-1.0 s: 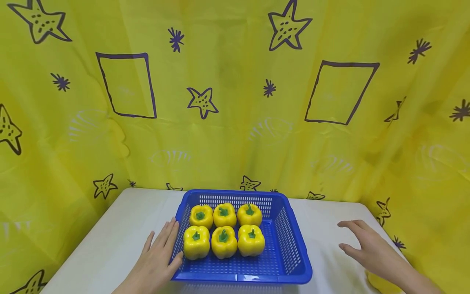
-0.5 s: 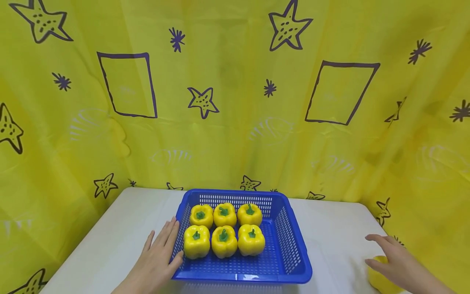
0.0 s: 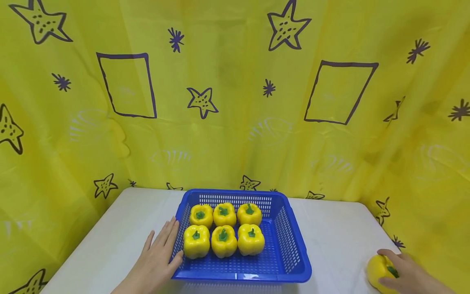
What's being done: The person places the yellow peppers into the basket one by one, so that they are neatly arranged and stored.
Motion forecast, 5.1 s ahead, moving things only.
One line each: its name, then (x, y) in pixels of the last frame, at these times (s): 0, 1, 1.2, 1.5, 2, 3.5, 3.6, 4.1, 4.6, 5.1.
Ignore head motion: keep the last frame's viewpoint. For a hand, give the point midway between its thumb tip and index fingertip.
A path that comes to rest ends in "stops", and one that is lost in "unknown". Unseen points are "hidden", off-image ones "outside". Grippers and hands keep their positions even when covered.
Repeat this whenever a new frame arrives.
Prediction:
yellow bell pepper: (383, 274) (370, 267) (362, 263) (355, 262) (354, 263) (310, 210) (306, 209) (288, 207) (278, 214) (273, 221)
right hand: (383, 271) (362, 262) (354, 258) (348, 258) (346, 256) (305, 208) (301, 207) (284, 208) (274, 214) (269, 223)

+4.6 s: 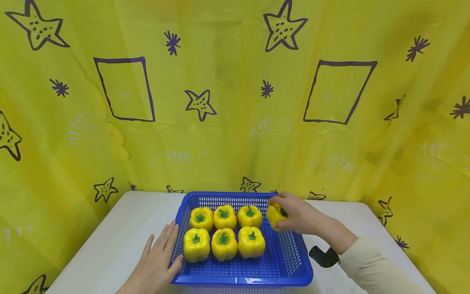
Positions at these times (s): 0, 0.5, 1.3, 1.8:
yellow bell pepper: (278, 216) (273, 224) (271, 231) hidden
right hand: (275, 216) (270, 225) (267, 227) unknown

